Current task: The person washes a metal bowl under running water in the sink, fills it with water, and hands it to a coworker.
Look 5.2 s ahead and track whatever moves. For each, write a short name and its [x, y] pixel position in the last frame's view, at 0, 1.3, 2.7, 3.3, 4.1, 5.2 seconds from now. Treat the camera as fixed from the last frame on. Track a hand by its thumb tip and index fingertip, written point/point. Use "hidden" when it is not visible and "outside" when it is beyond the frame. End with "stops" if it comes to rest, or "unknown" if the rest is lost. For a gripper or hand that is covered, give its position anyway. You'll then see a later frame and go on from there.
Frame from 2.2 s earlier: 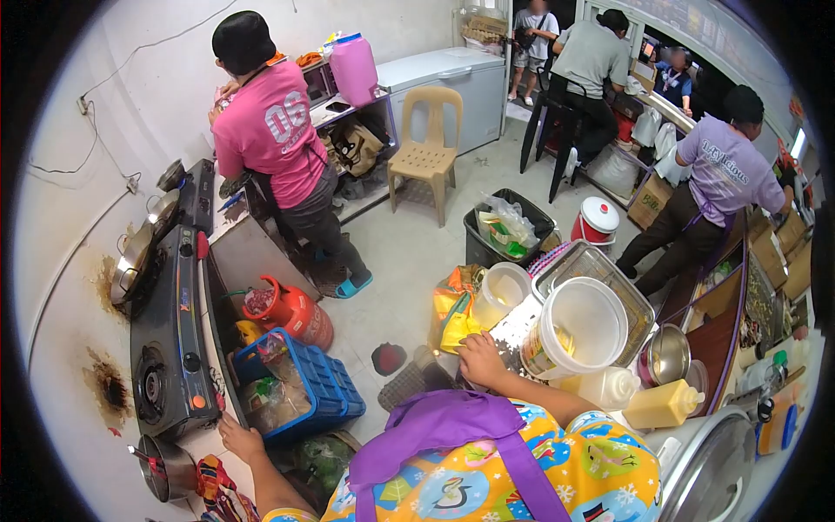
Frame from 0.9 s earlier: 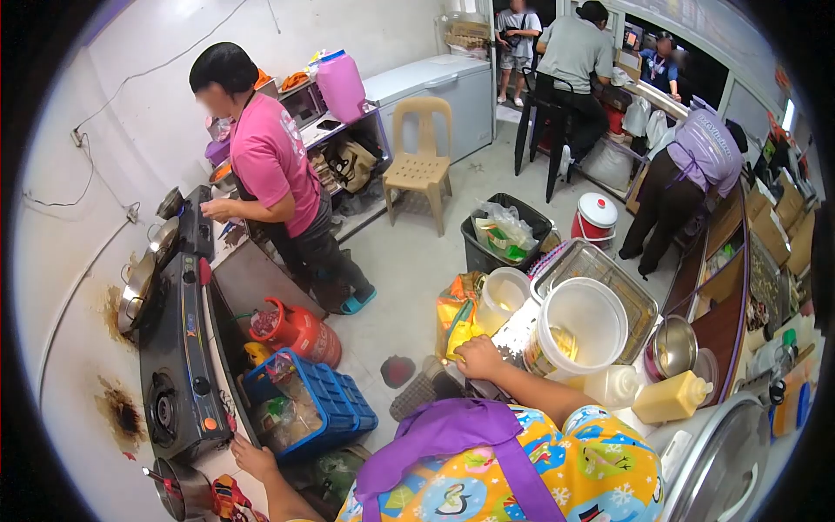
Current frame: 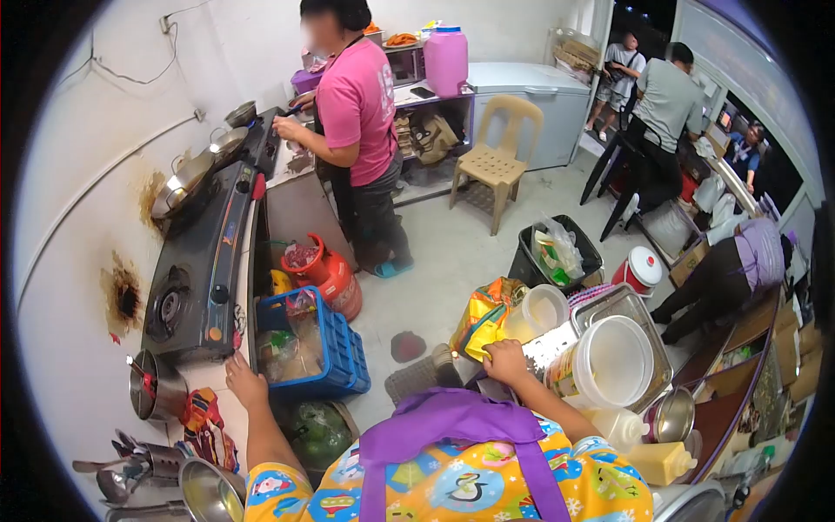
left hand: [257, 378]/[235, 353] [257, 377]/[235, 352] [257, 377]/[234, 353] [311, 385]/[306, 362] [523, 388]/[532, 377] [572, 422]/[564, 416]

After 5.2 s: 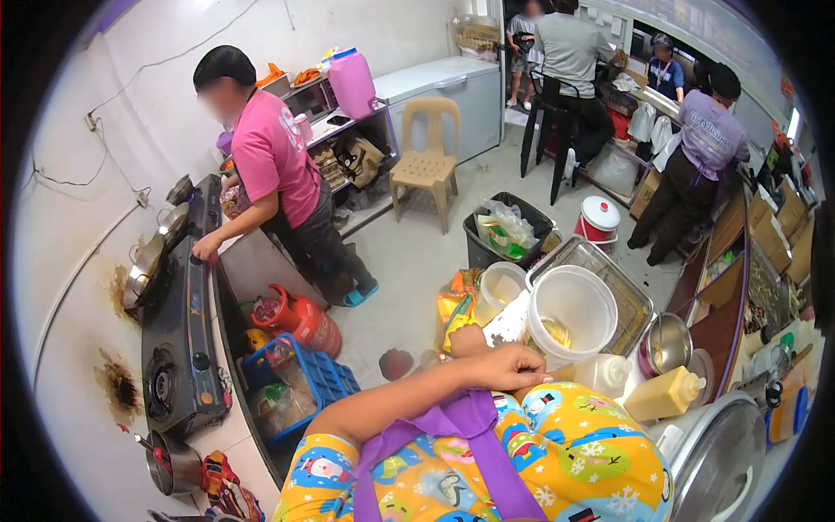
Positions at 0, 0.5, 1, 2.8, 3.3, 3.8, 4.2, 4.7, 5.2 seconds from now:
left hand: [542, 384]/[534, 380] [521, 390]/[515, 387] unknown

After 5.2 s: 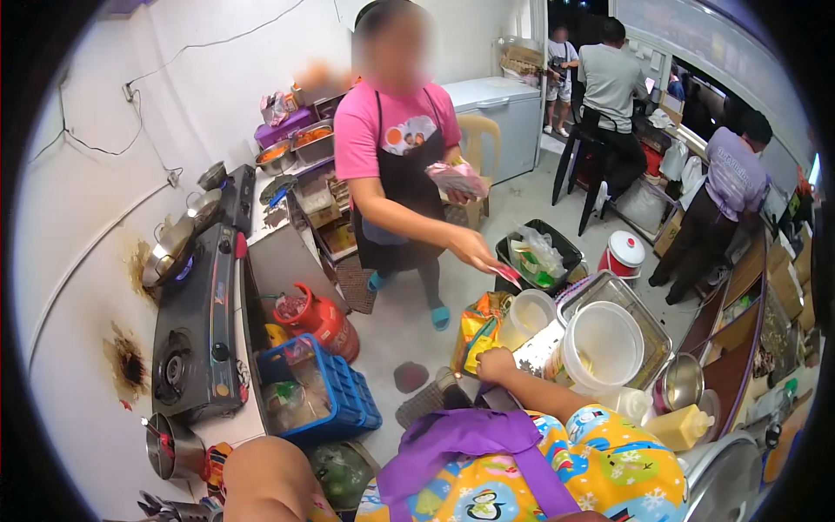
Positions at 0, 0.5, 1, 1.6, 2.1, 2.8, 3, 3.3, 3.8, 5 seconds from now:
right hand: [478, 368]/[482, 364] [477, 367]/[481, 366] [480, 367]/[484, 364] [477, 367]/[481, 363] [477, 367]/[479, 360] [478, 364]/[478, 359] [478, 364]/[480, 359] [479, 365]/[481, 360] [479, 367]/[482, 363] [428, 521]/outside

